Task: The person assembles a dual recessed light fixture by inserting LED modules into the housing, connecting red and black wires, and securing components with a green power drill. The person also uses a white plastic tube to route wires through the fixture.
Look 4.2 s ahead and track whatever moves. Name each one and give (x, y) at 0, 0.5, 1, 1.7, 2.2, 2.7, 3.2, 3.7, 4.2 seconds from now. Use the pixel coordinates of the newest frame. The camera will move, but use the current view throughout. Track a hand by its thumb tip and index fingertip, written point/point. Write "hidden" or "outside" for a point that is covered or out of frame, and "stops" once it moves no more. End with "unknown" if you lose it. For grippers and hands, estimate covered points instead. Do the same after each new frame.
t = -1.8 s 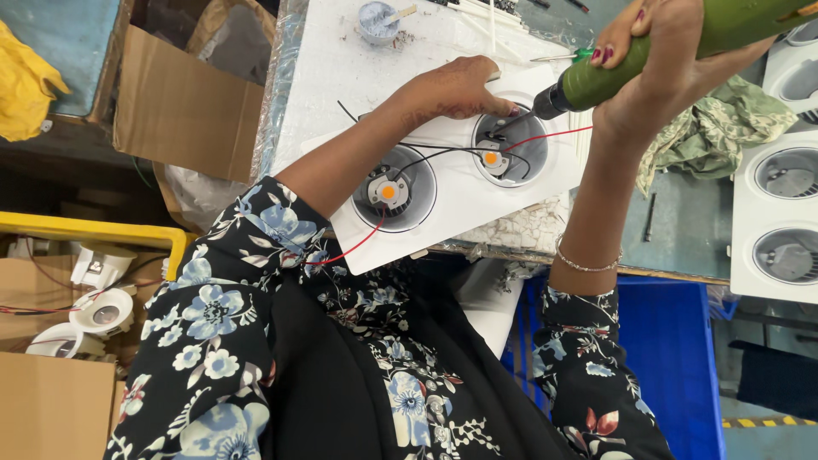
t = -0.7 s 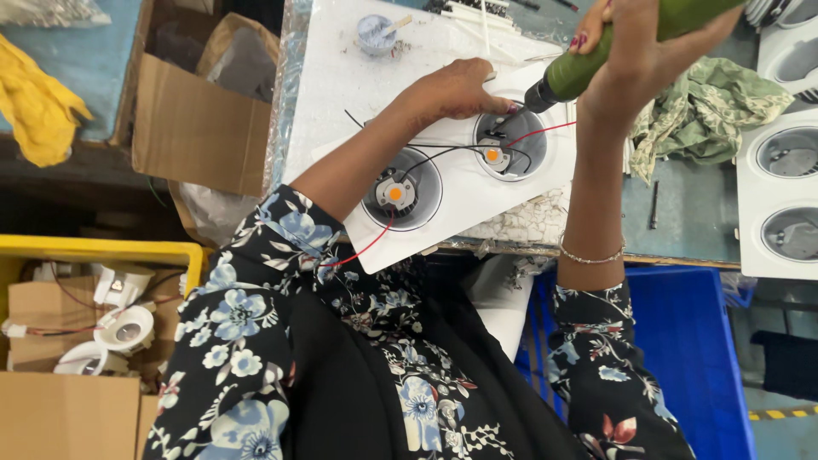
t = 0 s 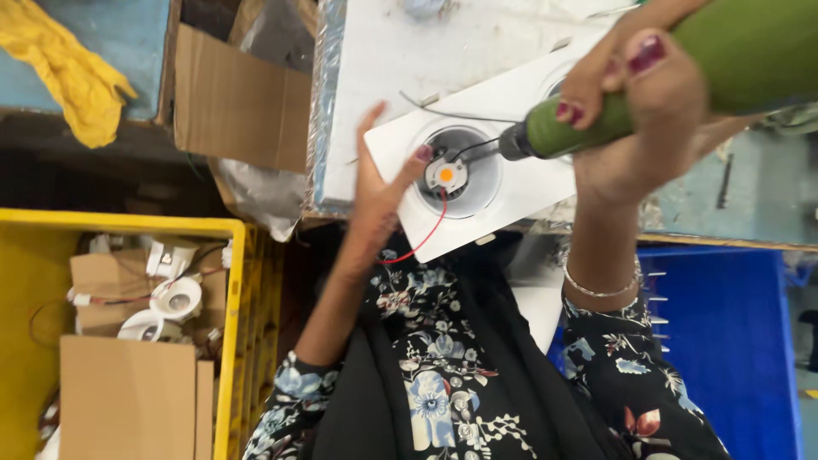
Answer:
green power drill: (716, 64) (646, 66) (626, 80) (647, 74) (619, 73) (611, 79) (585, 60) hidden hidden
white dual recessed light fixture: (524, 160) (512, 165) (504, 173) (508, 171) (506, 169) (500, 172) (507, 168) (528, 160) (528, 160)
left hand: (423, 149)/(385, 107) (423, 167)/(419, 151) (419, 166)/(417, 152) (419, 166)/(418, 153) (421, 165)/(416, 152) (421, 166)/(416, 152) (422, 165)/(406, 138) (438, 166)/(436, 170) (435, 154)/(425, 171)
right hand: (648, 70)/(749, 35) (565, 60)/(627, 16) (538, 79)/(643, 38) (552, 59)/(657, 5) (519, 68)/(559, 41) (498, 89)/(566, 41) (518, 52)/(622, 8) unknown

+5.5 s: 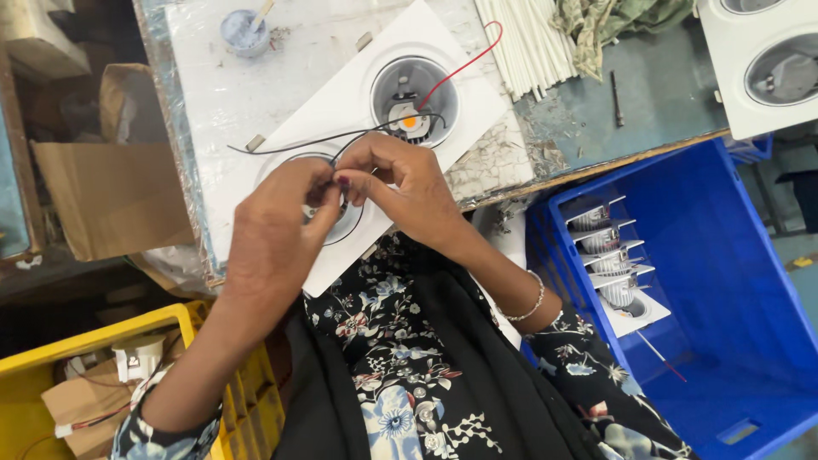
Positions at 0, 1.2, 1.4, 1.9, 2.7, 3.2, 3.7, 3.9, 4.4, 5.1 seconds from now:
red wire: (470, 61) (470, 61) (470, 61) (470, 61) (470, 61) (470, 61) (470, 61) (470, 61) (435, 66) (379, 94)
left hand: (335, 191)/(326, 176) (270, 195)/(278, 167) (277, 206)/(301, 192) (291, 215)/(312, 203) (373, 115)/(364, 106) (385, 109)/(386, 103) (399, 101)/(393, 68) (398, 68)/(365, 7) (382, 72)/(388, 38) (386, 70)/(384, 24)
right hand: (344, 177)/(343, 171) (552, 126)/(556, 125) (553, 107)/(559, 98) (402, 115)/(400, 107) (391, 121)/(391, 103) (402, 108)/(396, 95) (481, 86)/(477, 77) (561, 87)/(559, 82) (475, 41)/(469, 36) (413, 108)/(426, 105)

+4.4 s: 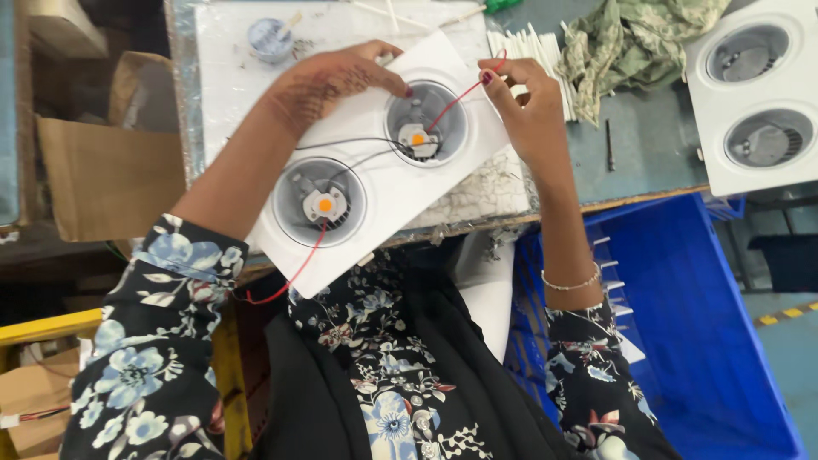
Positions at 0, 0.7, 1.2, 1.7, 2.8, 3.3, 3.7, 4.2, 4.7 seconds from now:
red wire: (465, 93) (381, 116) (381, 121) (365, 122) (364, 59) outside (366, 10) (373, 33) (373, 33)
black wire: (345, 141) (345, 141) (345, 141) (345, 141) (345, 141) (342, 119) (428, 132) (482, 149) (465, 155)
left hand: (406, 94)/(412, 64) (410, 93)/(410, 51) (412, 98)/(409, 53) (411, 92)/(408, 52) (408, 27)/(404, 42) outside unknown
right hand: (496, 76)/(491, 72) (433, 130)/(444, 129) (437, 134)/(450, 133) (429, 125)/(445, 128) (414, 103)/(430, 101) (401, 134)/(400, 119) (426, 122)/(419, 114) (478, 70)/(471, 91) (425, 116)/(442, 116)

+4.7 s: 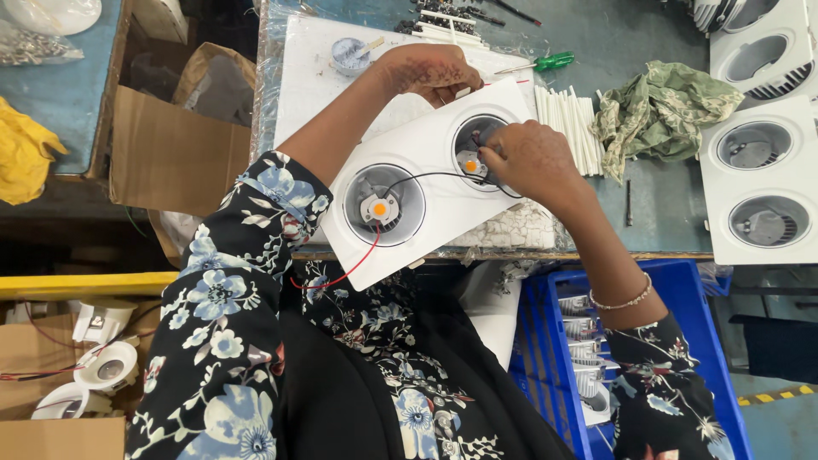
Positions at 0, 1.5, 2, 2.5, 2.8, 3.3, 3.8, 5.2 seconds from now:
white dual recessed light fixture: (436, 179) (426, 181) (426, 181) (428, 178) (425, 182) (420, 211) (418, 210) (419, 201)
black wire: (509, 193) (488, 184) (482, 176) (444, 64) (461, 77) (495, 104) stops
left hand: (482, 85)/(468, 97) (454, 103)/(454, 108) (443, 119)/(449, 115) (427, 19)/(421, 24) unknown
right hand: (484, 153)/(496, 156) (470, 139)/(480, 143) (475, 128)/(477, 140) (499, 111)/(517, 92) (493, 123)/(515, 123) (511, 163)/(530, 169) (510, 160)/(529, 169) (499, 190)/(491, 182)

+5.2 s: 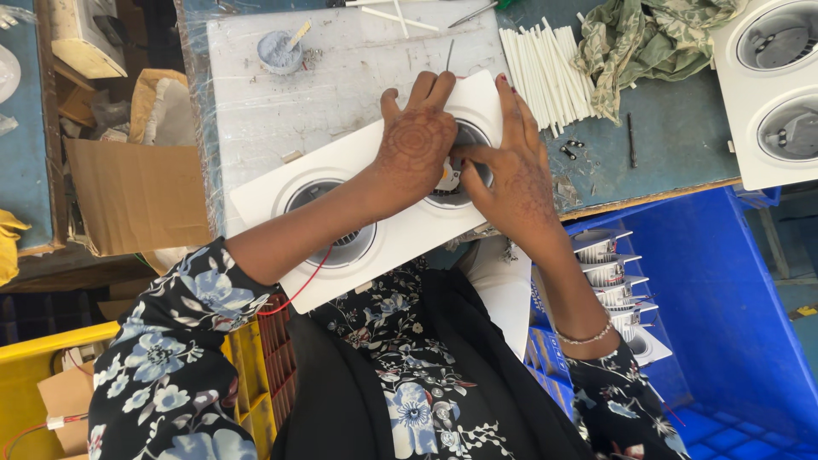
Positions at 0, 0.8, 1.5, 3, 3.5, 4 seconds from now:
red wire: (489, 89) (489, 89) (489, 89) (476, 31) (469, 40) (471, 41)
black wire: (450, 55) (450, 55) (450, 55) (466, 44) (460, 56) (458, 63)
left hand: (440, 152)/(437, 148) (433, 168)/(436, 161) (433, 89)/(420, 103) (480, 28)/(490, 23) (479, 31)/(491, 25) (479, 33)/(489, 32)
right hand: (466, 167)/(458, 159) (451, 180)/(459, 164) (447, 174)/(458, 169) unknown

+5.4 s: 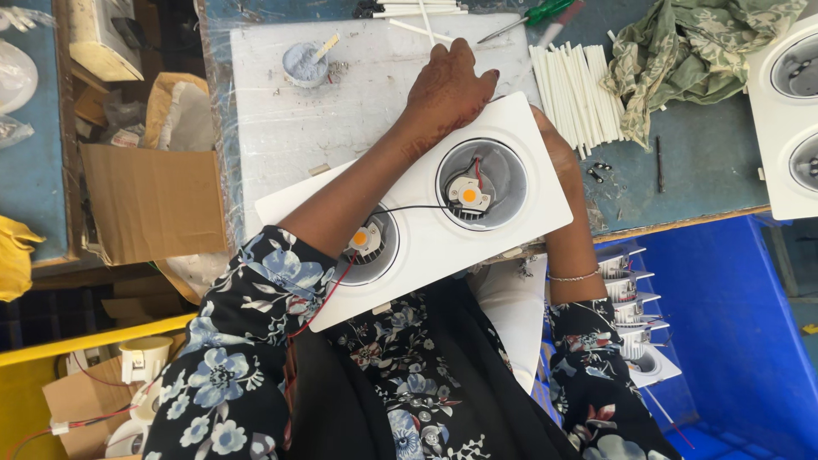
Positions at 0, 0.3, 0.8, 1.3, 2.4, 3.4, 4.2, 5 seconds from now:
red wire: (562, 22) (570, 29) (582, 31) (540, 35) (530, 45) (516, 42) (519, 65) (519, 65)
white plastic tube: (546, 41) (538, 66) (539, 68) (514, 71) (510, 70) (501, 68) (506, 87) (506, 87)
left hand: (495, 75)/(464, 66) (492, 76)/(466, 67) (494, 82)/(471, 79) (492, 82)/(470, 79) (494, 85)/(472, 80) (489, 83)/(467, 91) (449, 187)/(496, 96) (459, 183)/(492, 95)
right hand: (503, 124)/(494, 126) (504, 142)/(494, 142) (503, 140)/(490, 139) (505, 141)/(491, 140) (512, 142)/(493, 139) (514, 136)/(494, 132) (512, 174)/(522, 128) (497, 204)/(484, 193)

